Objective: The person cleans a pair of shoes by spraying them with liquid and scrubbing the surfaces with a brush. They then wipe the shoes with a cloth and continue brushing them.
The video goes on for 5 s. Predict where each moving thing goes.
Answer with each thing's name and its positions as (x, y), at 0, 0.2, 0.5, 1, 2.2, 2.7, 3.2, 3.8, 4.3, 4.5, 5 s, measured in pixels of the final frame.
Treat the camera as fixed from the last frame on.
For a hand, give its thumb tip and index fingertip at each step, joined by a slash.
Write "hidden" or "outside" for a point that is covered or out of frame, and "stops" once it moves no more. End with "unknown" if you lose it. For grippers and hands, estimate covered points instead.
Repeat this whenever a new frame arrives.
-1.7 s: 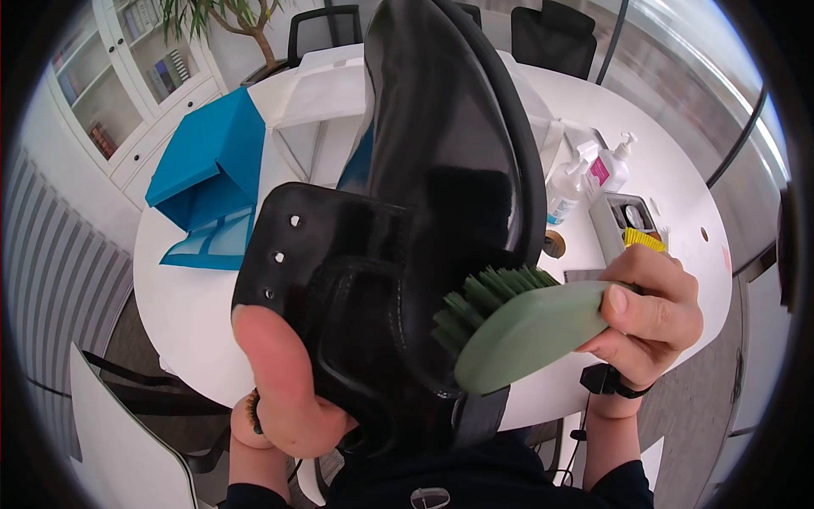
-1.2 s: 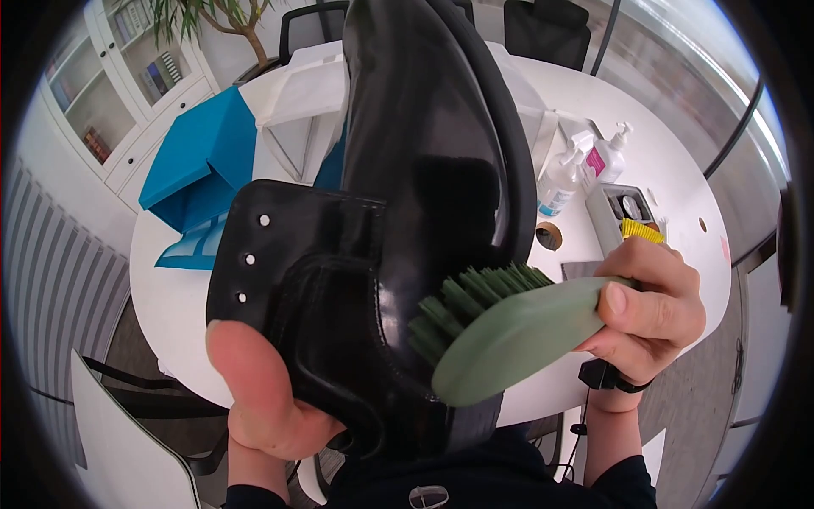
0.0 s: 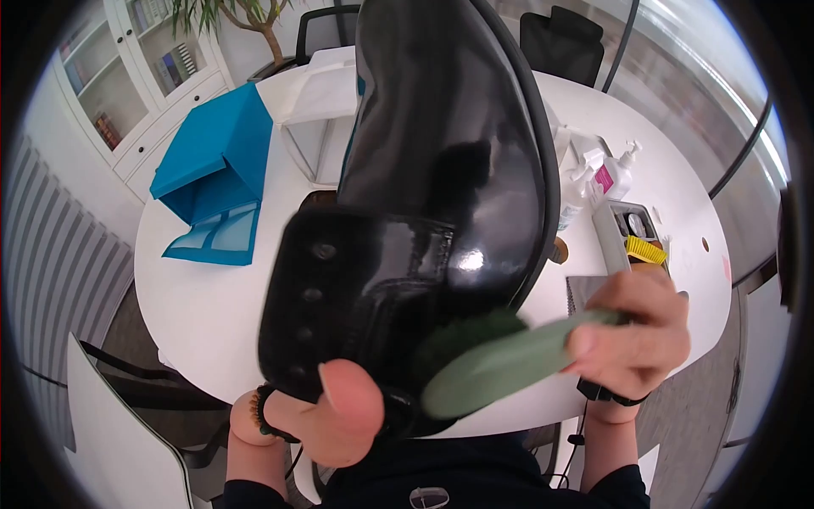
black leather shoe: (420, 223) (424, 215) (431, 226) (420, 220) (316, 246) (279, 259) (272, 258) (262, 256) hidden hidden hidden
green long-handled shoe brush: (528, 356) (522, 394) (523, 395) (516, 410) (529, 375) (522, 413) (524, 421) (534, 407) (541, 400) (544, 395) (532, 366)
left hand: (206, 360)/(272, 243) (212, 363)/(281, 242) (225, 369)/(293, 250) (212, 322)/(301, 245) (156, 258)/(262, 189) (123, 276)/(202, 206) unknown
right hand: (551, 375)/(558, 333) (544, 413)/(533, 392) (546, 409)/(551, 383) (530, 434)/(530, 404) (550, 409)/(543, 375) (530, 437)/(528, 402) (531, 447)/(528, 421) (538, 443)/(540, 408) (544, 438)/(545, 403) (550, 427)/(547, 396) (543, 388)/(549, 363)

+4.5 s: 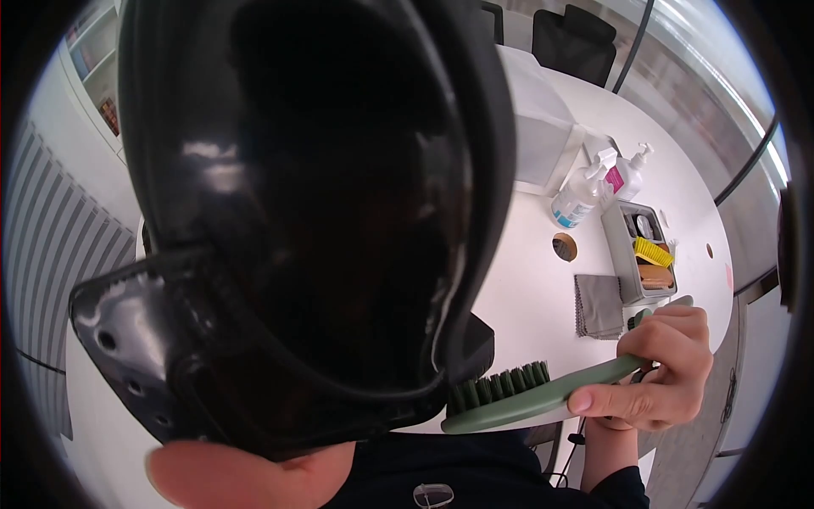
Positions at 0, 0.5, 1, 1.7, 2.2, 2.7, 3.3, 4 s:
black leather shoe: hidden hidden (403, 214) (396, 214) (522, 224) (495, 297) (494, 321) (475, 311)
green long-handled shoe brush: (560, 392) (551, 363) (515, 366) (507, 378) (639, 220) (622, 246) (510, 307) (487, 317)
right hand: (564, 424)/(563, 393) (560, 385)/(569, 360) (555, 377)/(546, 348) (542, 378)/(517, 370) (642, 291)/(691, 215) (630, 287)/(640, 234) (531, 333)/(516, 297) (517, 338)/(493, 308)

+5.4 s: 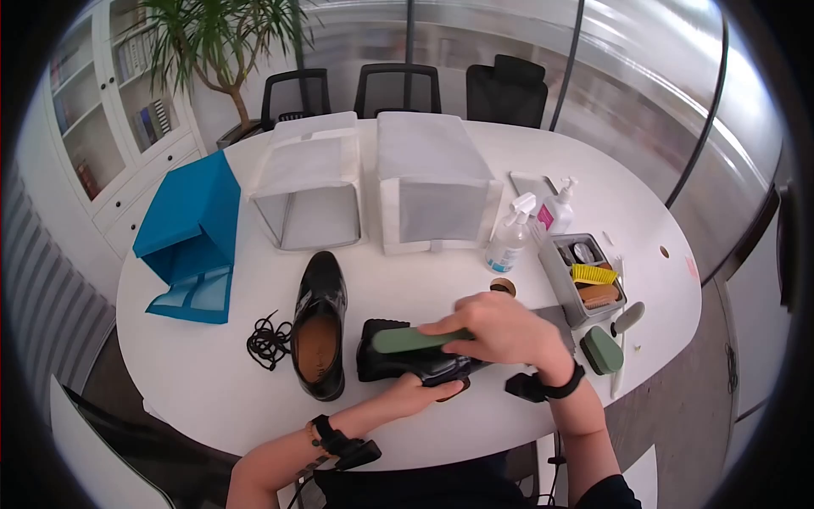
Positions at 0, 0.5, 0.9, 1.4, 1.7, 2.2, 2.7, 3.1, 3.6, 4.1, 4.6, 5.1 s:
black leather shoe: (420, 358) (422, 359) (423, 361) (423, 370) (416, 372) (407, 364) (404, 364) (414, 366) (416, 369) (413, 372) (406, 368) (403, 367)
green long-handled shoe brush: (420, 338) (428, 330) (437, 335) (438, 349) (414, 359) (401, 357) (400, 358) (416, 338) (417, 348) (411, 358) (405, 360) (401, 362)
left hand: (461, 382)/(463, 371) (456, 389)/(459, 373) (455, 392)/(460, 376) (451, 406)/(456, 384) (449, 407)/(457, 387) (448, 400)/(457, 381) (440, 396)/(452, 375) (443, 394)/(455, 371) (444, 394)/(455, 371) (441, 393)/(452, 374) stops
right hand: (453, 346)/(425, 327) (453, 343)/(432, 323) (460, 349)/(440, 330) (460, 359)/(445, 341) (437, 370)/(420, 352) (422, 368)/(405, 352) (423, 371)/(408, 354) (435, 355)/(421, 333) (441, 359)/(425, 341) (436, 370)/(416, 352) (427, 372)/(409, 354) (422, 374)/(405, 356)

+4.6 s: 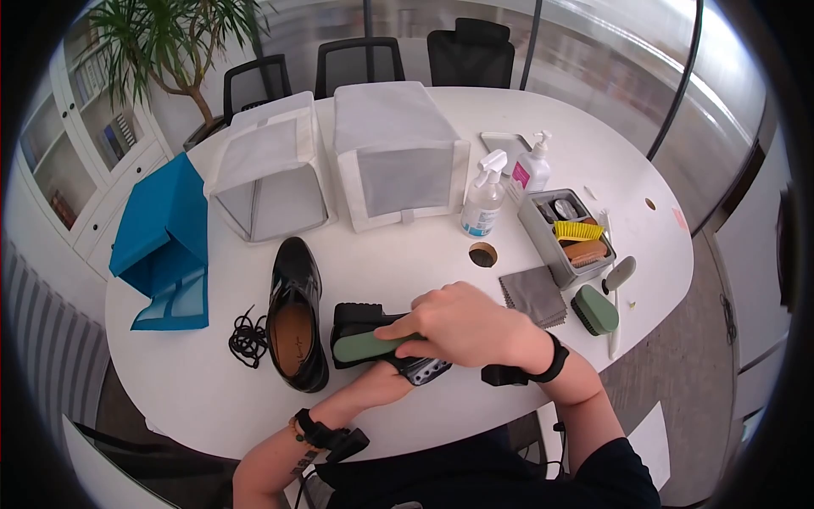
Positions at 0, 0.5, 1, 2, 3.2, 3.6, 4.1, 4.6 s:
black leather shoe: (389, 349) (386, 348) (387, 349) (399, 352) stops
green long-handled shoe brush: (380, 342) (377, 345) (378, 346) (391, 339) (393, 319) (405, 324) (412, 324) (394, 328)
right hand: (405, 353)/(385, 336) (400, 356)/(380, 338) (402, 355)/(382, 337) (416, 347)/(397, 329) (423, 332)/(396, 311) (440, 335)/(412, 313) (447, 332)/(415, 313) (414, 339)/(400, 319)

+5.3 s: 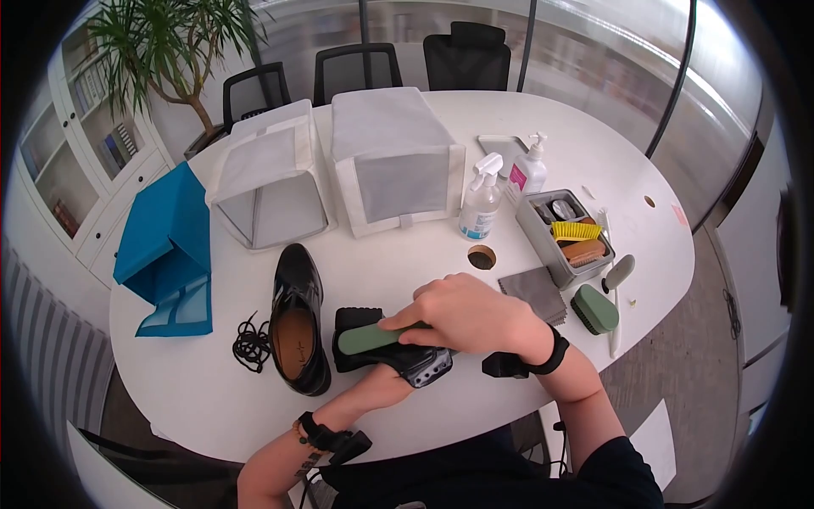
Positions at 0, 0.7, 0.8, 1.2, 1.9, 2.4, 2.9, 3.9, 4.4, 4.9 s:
green long-handled shoe brush: (384, 335) (388, 335) (401, 326) (399, 319) (397, 331) (408, 332) stops
right hand: (409, 338)/(387, 325) (414, 343)/(390, 326) (428, 330)/(407, 315) (424, 324)/(404, 310) (427, 336)/(407, 324) (434, 335)/(410, 320) (435, 338)/(411, 323) (441, 331)/(420, 320) (439, 333)/(416, 319) (433, 331)/(408, 319)

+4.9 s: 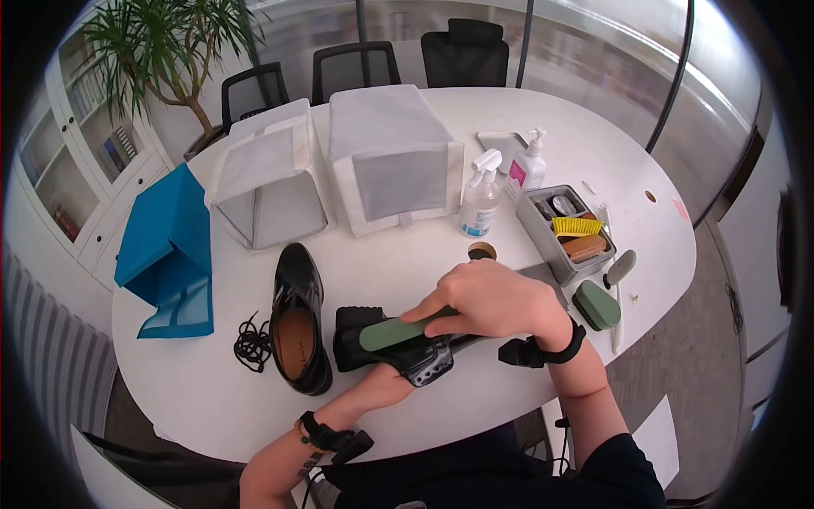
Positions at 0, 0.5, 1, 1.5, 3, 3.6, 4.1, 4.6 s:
black leather shoe: (407, 351) (407, 347) (409, 347) (403, 334) (411, 345) stops
green long-handled shoe brush: (407, 328) (405, 323) (415, 323) (459, 292) (460, 321) (503, 293) (502, 297) (478, 314)
right hand: (433, 330)/(407, 317) (434, 327)/(409, 313) (442, 328)/(417, 314) (478, 312)/(468, 284) (478, 346)/(471, 303) (509, 324)/(512, 281) (507, 327)/(512, 284) (489, 345)/(487, 302)

